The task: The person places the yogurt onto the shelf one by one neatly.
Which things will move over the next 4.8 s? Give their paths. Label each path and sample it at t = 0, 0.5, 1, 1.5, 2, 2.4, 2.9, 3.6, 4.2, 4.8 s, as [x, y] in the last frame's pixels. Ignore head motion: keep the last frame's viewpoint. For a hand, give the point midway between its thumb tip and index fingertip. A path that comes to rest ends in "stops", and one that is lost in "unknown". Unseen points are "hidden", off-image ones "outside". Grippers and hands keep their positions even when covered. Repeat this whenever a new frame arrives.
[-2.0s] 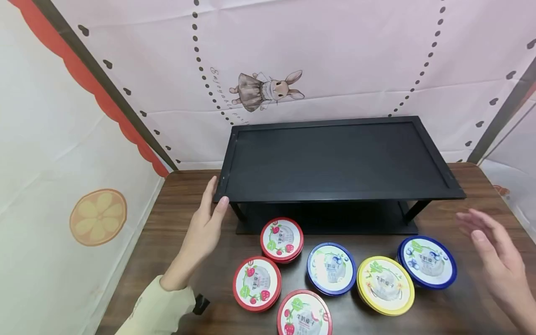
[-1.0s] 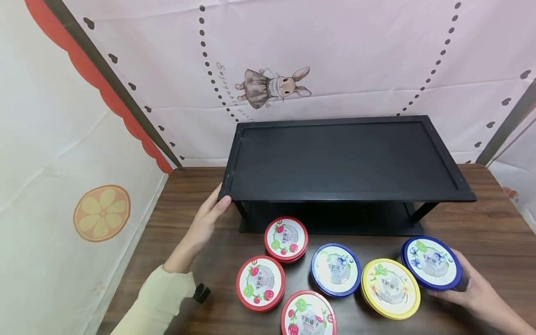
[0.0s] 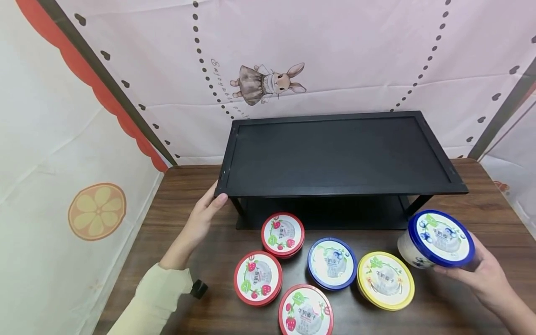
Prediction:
blue-lidded yogurt cup: [437, 241] [436, 237] [424, 235] [415, 233] [395, 229] [385, 227] [378, 217] [352, 206] [332, 201] [323, 189]
right hand: [426, 240] [425, 239] [414, 238] [404, 236] [385, 231] [377, 229] [370, 220] [346, 210] [328, 205] [320, 193]

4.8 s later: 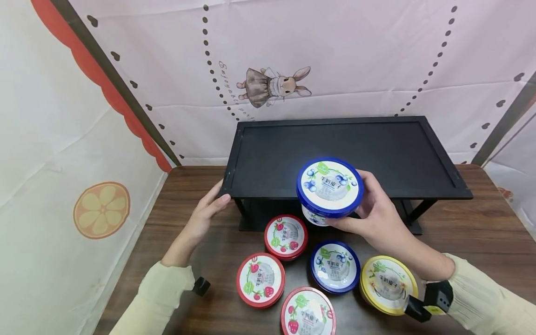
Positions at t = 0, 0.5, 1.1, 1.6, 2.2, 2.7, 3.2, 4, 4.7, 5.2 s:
blue-lidded yogurt cup: [329, 191] [323, 185] [315, 176] [313, 167] [306, 162] [299, 161] [293, 158] [281, 157] [270, 158] [269, 157]
right hand: [325, 195] [320, 187] [312, 179] [309, 172] [304, 165] [296, 164] [291, 160] [278, 158] [267, 160] [275, 163]

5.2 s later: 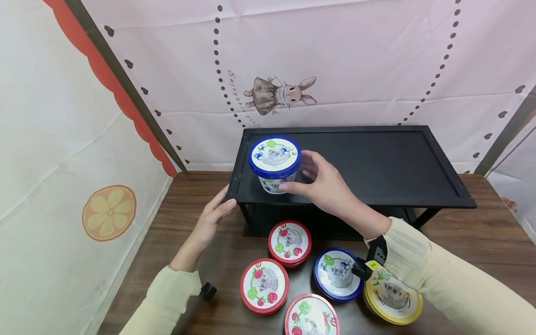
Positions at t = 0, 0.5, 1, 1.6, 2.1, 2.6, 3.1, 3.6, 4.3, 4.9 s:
right hand: [281, 168] [300, 177] [318, 190] [344, 214] [361, 226] [374, 245] [378, 258] [382, 270] [383, 284] [385, 285]

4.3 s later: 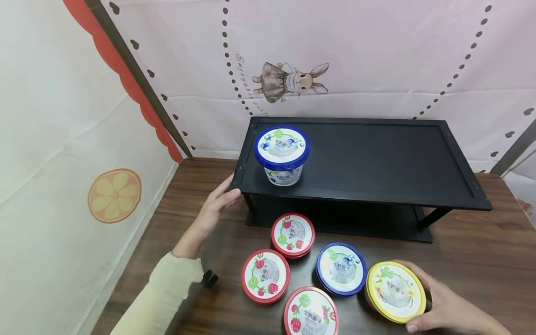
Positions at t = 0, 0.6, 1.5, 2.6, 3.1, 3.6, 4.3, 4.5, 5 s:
yellow-lidded yogurt cup: [395, 292] [395, 293] [397, 290] [402, 268] [400, 259] [407, 250] [405, 238] [402, 236] [400, 228]
right hand: [385, 281] [388, 282] [391, 285] [394, 267] [392, 262] [396, 254] [394, 244] [392, 241] [395, 234]

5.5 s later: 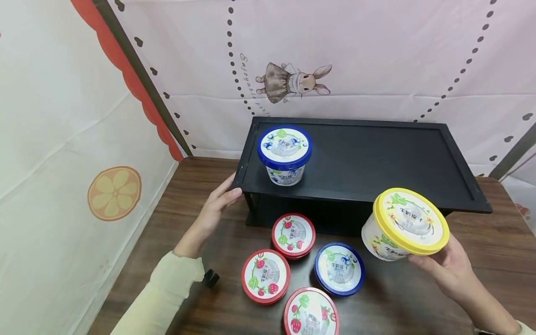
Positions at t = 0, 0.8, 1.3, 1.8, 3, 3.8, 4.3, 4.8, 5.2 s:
yellow-lidded yogurt cup: [407, 224] [403, 207] [403, 194] [396, 186] [386, 176] [389, 164] [385, 159] [379, 158] [377, 158]
right hand: [396, 233] [393, 216] [392, 204] [389, 196] [379, 185] [382, 176] [377, 169] [372, 166] [369, 167]

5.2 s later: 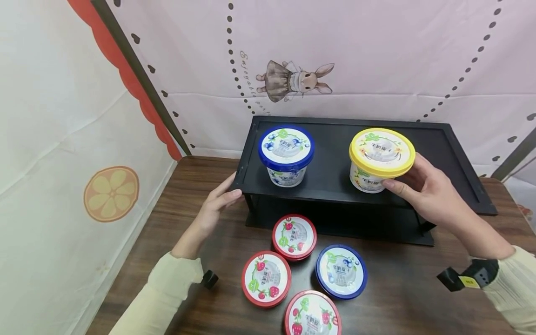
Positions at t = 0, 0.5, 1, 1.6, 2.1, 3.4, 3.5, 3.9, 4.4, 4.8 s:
right hand: [372, 168] [373, 172] [368, 172] [374, 174] [382, 183] [388, 229] [386, 233] [369, 247] [349, 261] [341, 266]

